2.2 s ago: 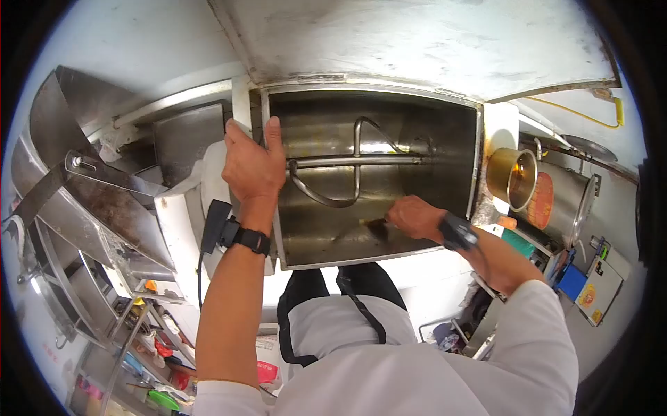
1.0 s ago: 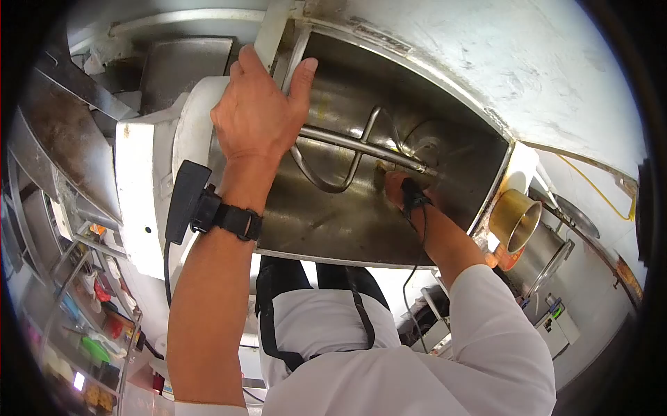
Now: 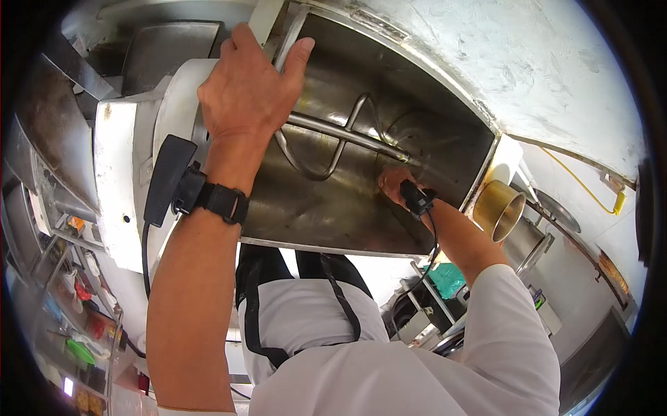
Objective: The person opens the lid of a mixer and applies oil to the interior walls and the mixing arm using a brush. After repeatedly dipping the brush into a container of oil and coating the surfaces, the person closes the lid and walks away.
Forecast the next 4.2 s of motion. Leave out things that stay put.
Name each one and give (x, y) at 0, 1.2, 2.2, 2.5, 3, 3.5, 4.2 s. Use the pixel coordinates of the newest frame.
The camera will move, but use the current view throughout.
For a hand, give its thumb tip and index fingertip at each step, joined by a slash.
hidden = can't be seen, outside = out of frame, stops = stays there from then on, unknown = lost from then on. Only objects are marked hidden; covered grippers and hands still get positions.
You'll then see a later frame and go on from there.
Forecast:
wooden-handled oil brush: (384, 183) (423, 209) (328, 235) (342, 125) (317, 144) (382, 176) (443, 210)
left hand: (309, 47)/(247, 41) (308, 44)/(247, 39) (309, 42)/(246, 24) (308, 45)/(242, 26) (317, 46)/(252, 36) (307, 46)/(243, 30) (315, 46)/(251, 32)
right hand: (414, 191)/(398, 196) (435, 220)/(440, 223) (353, 246)/(351, 240) (353, 140)/(354, 141) (333, 160)/(330, 152) (380, 183)/(380, 185) (443, 222)/(434, 218)

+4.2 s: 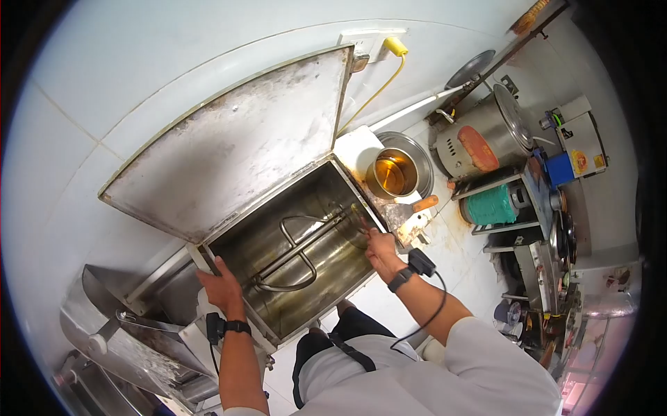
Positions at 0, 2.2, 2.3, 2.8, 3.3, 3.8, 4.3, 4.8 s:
wooden-handled oil brush: (364, 224) hidden (470, 192) (533, 237) (553, 239) (547, 224) hidden hidden
round metal oil pot: (392, 174) hidden (455, 185) (529, 230) (553, 234) (547, 221) hidden hidden

